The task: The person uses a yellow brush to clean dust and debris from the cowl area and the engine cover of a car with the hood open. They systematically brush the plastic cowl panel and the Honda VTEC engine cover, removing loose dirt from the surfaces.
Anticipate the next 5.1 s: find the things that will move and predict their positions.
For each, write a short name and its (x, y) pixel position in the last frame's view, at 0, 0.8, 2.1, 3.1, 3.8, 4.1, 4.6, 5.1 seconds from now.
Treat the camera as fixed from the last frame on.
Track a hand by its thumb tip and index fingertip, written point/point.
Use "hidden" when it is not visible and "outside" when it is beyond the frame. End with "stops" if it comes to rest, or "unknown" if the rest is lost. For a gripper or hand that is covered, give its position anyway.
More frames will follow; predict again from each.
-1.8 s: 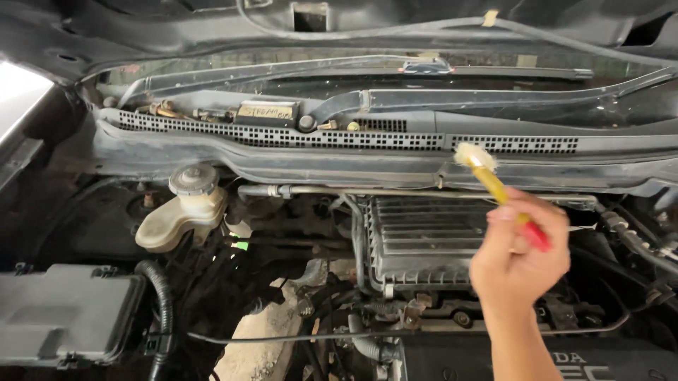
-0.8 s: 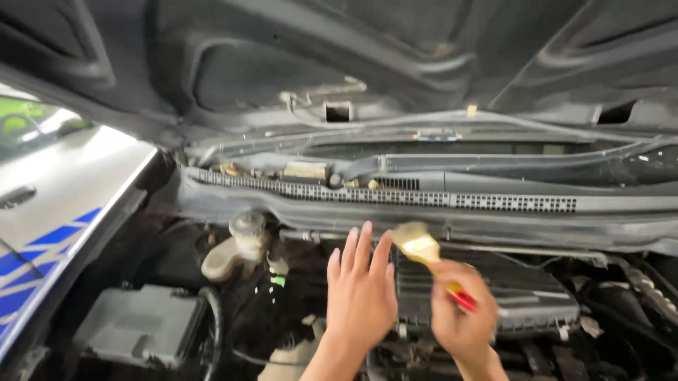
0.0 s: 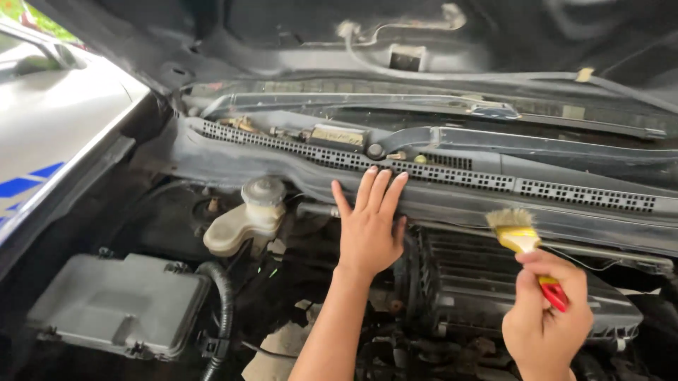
yellow paintbrush with red handle tip: (529, 255) (494, 250) (519, 241) (541, 241) outside (566, 245) (604, 248) outside
left hand: (403, 221)/(403, 176) (401, 231)/(402, 176) (398, 232)/(402, 174) (403, 238)/(400, 176) (397, 239)/(394, 172) stops
right hand: (524, 271)/(521, 273) (495, 275)/(487, 273) (508, 272)/(506, 266) (584, 268)/(577, 269) (664, 263)/(676, 264) (573, 266)/(575, 262) (627, 261)/(653, 266) outside

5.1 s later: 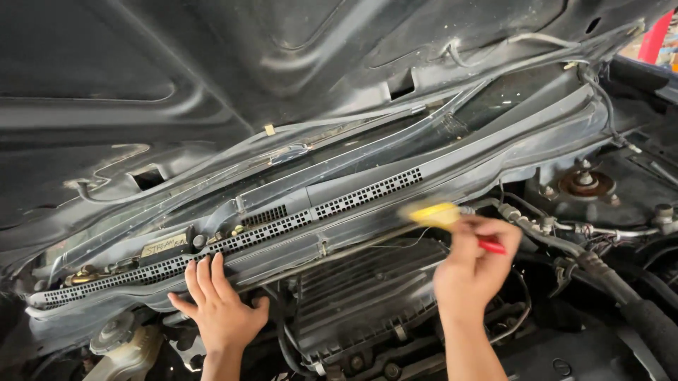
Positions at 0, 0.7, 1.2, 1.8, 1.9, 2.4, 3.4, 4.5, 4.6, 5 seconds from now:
yellow paintbrush with red handle tip: (453, 224) (435, 231) (502, 221) (380, 249) (394, 243) (346, 270) (277, 313) (198, 318) (212, 301) (224, 298)
left hand: (261, 299)/(215, 257) (260, 301)/(216, 257) (261, 300)/(215, 256) (260, 298)/(217, 257) (262, 299)/(217, 257) (262, 299)/(220, 256) (263, 295)/(221, 254) (184, 304)/(193, 266) stops
right hand: (462, 234)/(475, 235) (464, 240)/(480, 240) (484, 241)/(497, 247) (400, 248)/(405, 255) (400, 252)/(407, 258) (322, 292)/(329, 302) (286, 329)/(290, 334) (205, 315)/(210, 307) (216, 304)/(223, 296) (223, 293)/(233, 290)

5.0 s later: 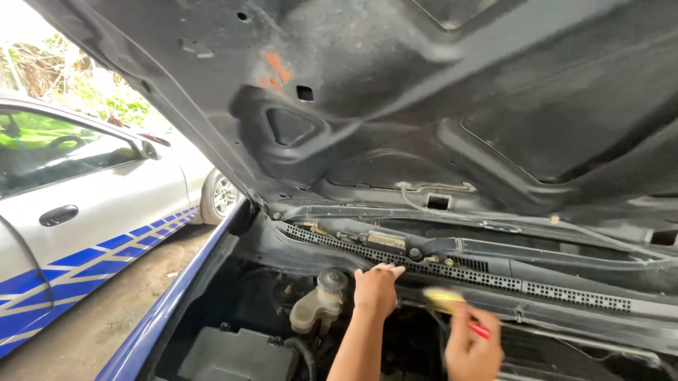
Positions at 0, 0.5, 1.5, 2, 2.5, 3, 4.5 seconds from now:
yellow paintbrush with red handle tip: (458, 311) (434, 308) (416, 305) (463, 318) (425, 312) (431, 300) outside
left hand: (386, 289)/(404, 270) (383, 289)/(401, 270) (383, 286)/(403, 268) (384, 287)/(403, 268) (383, 287)/(402, 267) (386, 287)/(402, 267) outside
right hand: (463, 309)/(465, 309) (432, 302)/(432, 302) (428, 304)/(429, 305) (452, 314)/(456, 311) (439, 312)/(438, 315) (431, 296)/(437, 303) outside

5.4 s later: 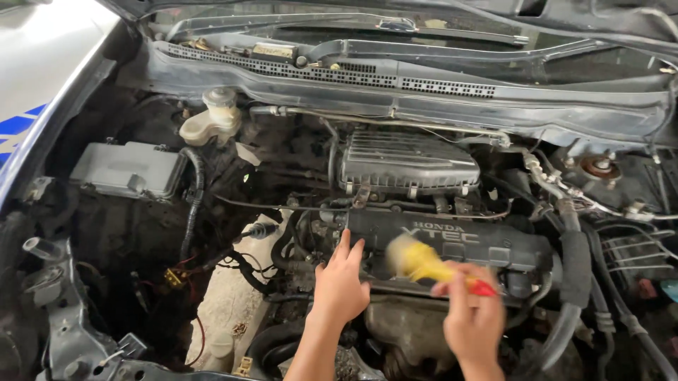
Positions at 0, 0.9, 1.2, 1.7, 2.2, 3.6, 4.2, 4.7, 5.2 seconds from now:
yellow paintbrush with red handle tip: (441, 271) (401, 272) (372, 295) (349, 311) (338, 329) (332, 345) (336, 336) (341, 331) (356, 289)
left hand: (364, 283)/(359, 241) (338, 273)/(344, 235) (320, 272)/(331, 244) (326, 254)/(330, 242) (305, 257)/(308, 245) (346, 255)/(338, 232) (338, 258)/(333, 244) (336, 256)/(334, 252) (324, 254)/(325, 239)
right hand: (458, 277)/(452, 272) (410, 285)/(404, 278) (380, 295)/(376, 295) (355, 313)/(351, 310) (348, 319)/(338, 323) (337, 337)/(326, 335) (344, 330)/(336, 330) (345, 332)/(338, 327) (363, 310)/(354, 298)

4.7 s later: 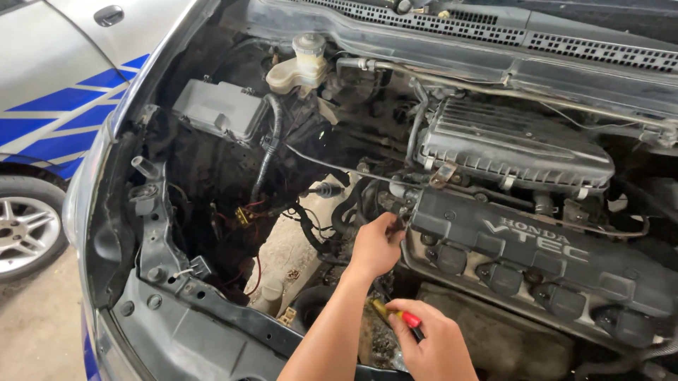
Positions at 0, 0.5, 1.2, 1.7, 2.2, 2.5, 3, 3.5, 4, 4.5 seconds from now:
yellow paintbrush with red handle tip: (391, 313) (418, 276) (441, 269) (469, 267) (478, 254) (466, 255) (449, 256) (506, 263) (504, 259) (528, 266)
left hand: (401, 234)/(400, 229) (388, 228)/(393, 213) (393, 229)/(389, 221) (402, 236)/(395, 224) (401, 239)/(394, 215) (400, 250)/(402, 216) (394, 244)/(390, 205) (405, 231)/(400, 234) (378, 213)/(385, 211) (391, 211)/(390, 218)
right hand: (395, 315)/(388, 307) (421, 301)/(413, 285) (449, 282)/(442, 274) (481, 283)/(471, 274) (500, 277)/(490, 263) (485, 282)/(475, 266) (464, 285)/(452, 271) (529, 288)/(513, 272) (531, 282)/(511, 270) (558, 279)/(537, 271)

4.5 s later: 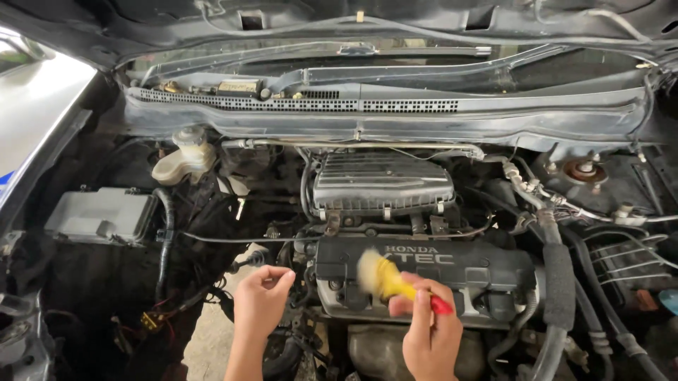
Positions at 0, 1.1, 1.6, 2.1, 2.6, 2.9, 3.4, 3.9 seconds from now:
yellow paintbrush with red handle tip: (404, 288) (394, 302) (394, 301) (383, 307) (383, 316) (381, 304) (376, 300) (376, 312)
left hand: (290, 274)/(293, 279) (285, 277)/(288, 269) (296, 287)/(302, 273) (300, 290)/(305, 276) (302, 296)/(307, 280) (305, 296)/(308, 280) (307, 302)/(307, 285) (313, 309)/(308, 290)
right hand: (425, 293)/(412, 290) (419, 290)/(403, 286) (418, 294)/(404, 295) (409, 300)/(395, 302) (401, 305)/(386, 303) (395, 306)/(383, 303) (390, 303)/(376, 301) (393, 302)/(379, 306)

